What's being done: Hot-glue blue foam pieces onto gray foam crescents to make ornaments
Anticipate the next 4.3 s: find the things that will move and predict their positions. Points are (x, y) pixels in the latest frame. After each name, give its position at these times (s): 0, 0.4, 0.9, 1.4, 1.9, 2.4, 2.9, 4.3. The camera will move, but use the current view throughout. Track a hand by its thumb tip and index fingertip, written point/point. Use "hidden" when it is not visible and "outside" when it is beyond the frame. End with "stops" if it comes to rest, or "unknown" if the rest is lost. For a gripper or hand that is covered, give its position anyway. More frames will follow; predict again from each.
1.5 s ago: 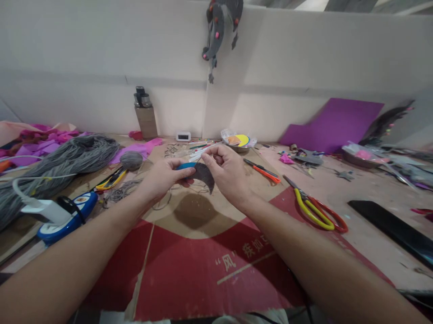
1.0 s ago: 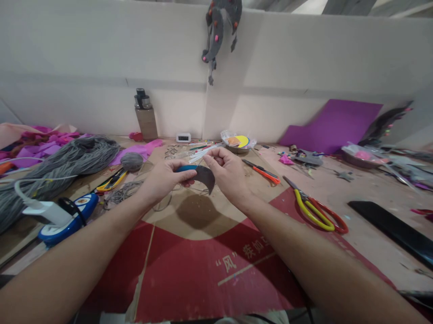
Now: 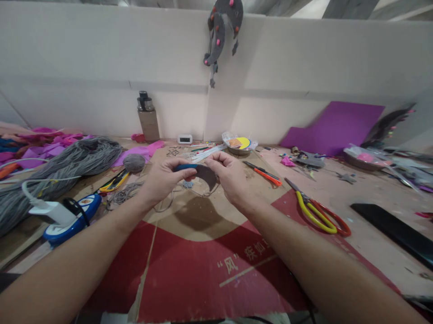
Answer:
gray and blue foam crescent: (202, 171) (202, 171) (197, 173) (196, 160) (201, 158) (198, 160) stops
short gray yarn strand: (202, 193) (201, 195) (206, 195) (209, 193) (209, 194) (206, 194) (206, 193) (194, 186)
left hand: (197, 170)/(196, 171) (195, 169)/(194, 170) (193, 169)/(192, 168) (191, 164)/(186, 147) (195, 165)/(195, 163) (191, 162)/(188, 162) (190, 160)/(186, 161) (189, 159)/(186, 161)
right hand: (205, 160)/(209, 166) (201, 163)/(205, 168) (197, 169)/(206, 173) (198, 166)/(208, 171) (201, 163)/(209, 170) (199, 166)/(203, 172) (198, 166)/(203, 174) (195, 173)/(189, 173)

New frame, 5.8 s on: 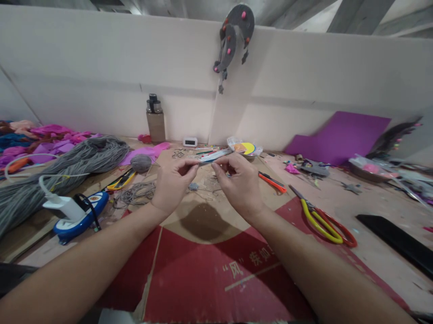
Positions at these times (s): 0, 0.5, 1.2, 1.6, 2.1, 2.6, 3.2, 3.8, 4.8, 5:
short gray yarn strand: (204, 189) (206, 189) (205, 187) (204, 191) (201, 193) (204, 193) (207, 194) (214, 197) (219, 195) (218, 195)
left hand: (198, 166)/(203, 163) (199, 166)/(201, 162) (200, 163)/(198, 161) (199, 163)/(198, 162) (197, 164)/(198, 163) (201, 162)/(199, 160) (198, 160)/(194, 161) (198, 161)/(194, 164) (200, 162)/(203, 161) (198, 163)/(205, 157)
right hand: (216, 164)/(216, 169) (218, 164)/(218, 170) (204, 175)/(201, 178) (206, 172)/(202, 166) (205, 177)/(197, 168) (208, 176)/(200, 167) (210, 172)/(203, 168) (215, 164)/(217, 172) (218, 158)/(221, 168) (218, 158)/(225, 169)

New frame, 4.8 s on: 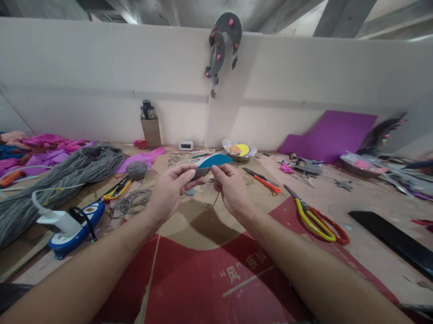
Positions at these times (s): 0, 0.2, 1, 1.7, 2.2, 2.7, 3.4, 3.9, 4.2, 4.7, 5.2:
gray and blue foam crescent: (208, 166) (209, 164) (188, 159) (186, 154) (181, 156) (182, 164) (190, 163) stops
blue hot glue gun: (240, 188) (240, 188) (240, 188) (229, 182) (239, 176) (223, 158) (216, 174) stops
short gray yarn strand: (215, 200) (214, 200) (200, 188) (191, 209) stops
left hand: (194, 170)/(197, 168) (192, 172)/(198, 165) (180, 159)/(177, 162) (176, 157)/(173, 157) (173, 159)/(170, 160) (176, 167)/(172, 169) (185, 167)/(181, 170) stops
right hand: (212, 165)/(216, 174) (212, 165)/(220, 175) (200, 176)/(197, 181) (233, 191)/(238, 193) (241, 183)/(241, 186) (224, 176)/(225, 161) (217, 190)/(216, 174) (217, 192)/(215, 180) (217, 192)/(214, 178) (218, 192)/(215, 180) (217, 193)/(214, 176)

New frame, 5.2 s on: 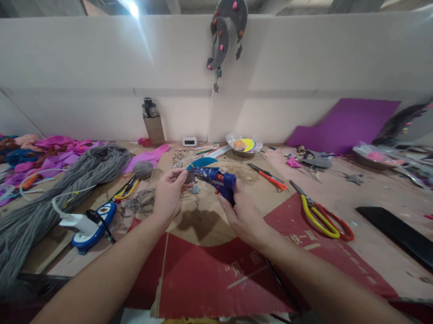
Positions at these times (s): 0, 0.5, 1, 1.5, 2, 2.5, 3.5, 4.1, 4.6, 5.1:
gray and blue foam crescent: (195, 166) (195, 165) (192, 164) (191, 163) (189, 163) (191, 165) (192, 167) (194, 169) (196, 169) (203, 168)
blue hot glue gun: (219, 179) (218, 180) (224, 176) (226, 174) (228, 172) (237, 184) (248, 194) stops
short gray yarn strand: (197, 210) (197, 210) (197, 210) (197, 210) (197, 210) (197, 210) (206, 193) (209, 194) (207, 199) (210, 198)
left hand: (189, 170)/(186, 171) (190, 170)/(185, 172) (187, 169)/(182, 171) (185, 170)/(180, 171) (182, 169)/(178, 171) (184, 168)/(182, 169) (185, 170)/(181, 171) (186, 172)/(183, 173) (186, 172)/(185, 172) (192, 178)/(197, 171)
right hand: (221, 195)/(218, 179) (222, 195)/(218, 178) (226, 192)/(224, 181) (227, 190)/(226, 179) (229, 189)/(228, 177) (246, 177)/(252, 185) (204, 168)/(203, 175) (204, 169)/(204, 174) (203, 171)/(210, 176) (213, 168)/(219, 171)

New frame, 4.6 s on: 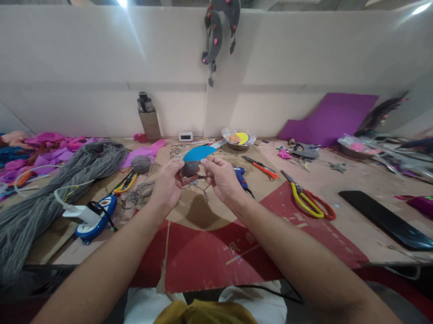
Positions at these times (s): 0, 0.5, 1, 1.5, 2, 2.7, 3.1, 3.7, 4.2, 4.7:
gray and blue foam crescent: (194, 159) (201, 158) (197, 160) (202, 158) (197, 166) (198, 166) (195, 162) (180, 151) (167, 142) (194, 161)
short gray yarn strand: (205, 187) (207, 187) (207, 188) (209, 188) (209, 195) hidden hidden (182, 186) (175, 189) hidden
left hand: (184, 162)/(183, 162) (191, 167)/(195, 160) (192, 163)/(190, 161) (201, 173)/(199, 160) (198, 166)/(199, 165) (191, 158)/(199, 173) (196, 167)/(191, 174) (179, 159)/(178, 162) (164, 153)/(164, 153) (194, 167)/(192, 172)
right hand: (201, 160)/(208, 165) (210, 157)/(215, 161) (205, 159)/(207, 165) (211, 157)/(213, 162) (204, 162)/(210, 168) (209, 167)/(207, 171) (199, 175)/(198, 173) (192, 181)/(187, 174) (204, 163)/(206, 175) (202, 168)/(202, 171)

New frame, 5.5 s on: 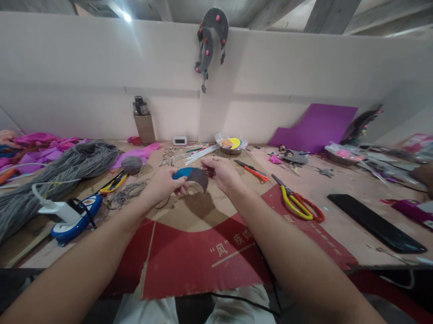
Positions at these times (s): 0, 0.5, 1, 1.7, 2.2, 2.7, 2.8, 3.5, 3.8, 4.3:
gray and blue foam crescent: (194, 175) (194, 176) (193, 170) (182, 157) stops
blue hot glue gun: (229, 173) (229, 173) (229, 173) (229, 173) (221, 176) (230, 167) (230, 163) (209, 171) (206, 173) (205, 173)
left hand: (189, 179)/(188, 185) (190, 181)/(188, 184) (186, 176)/(185, 178) (177, 165)/(178, 169) (178, 167)/(181, 168) (178, 167)/(177, 170) (178, 167)/(176, 171) (178, 169)/(175, 172) (180, 170)/(177, 173) (181, 170)/(179, 173)
right hand: (200, 159)/(205, 165) (196, 168)/(197, 172) (217, 154)/(218, 160) (209, 155)/(208, 159) (223, 176)/(230, 175) (231, 176)/(235, 174) (233, 172)/(236, 171) (210, 182)/(210, 177) stops

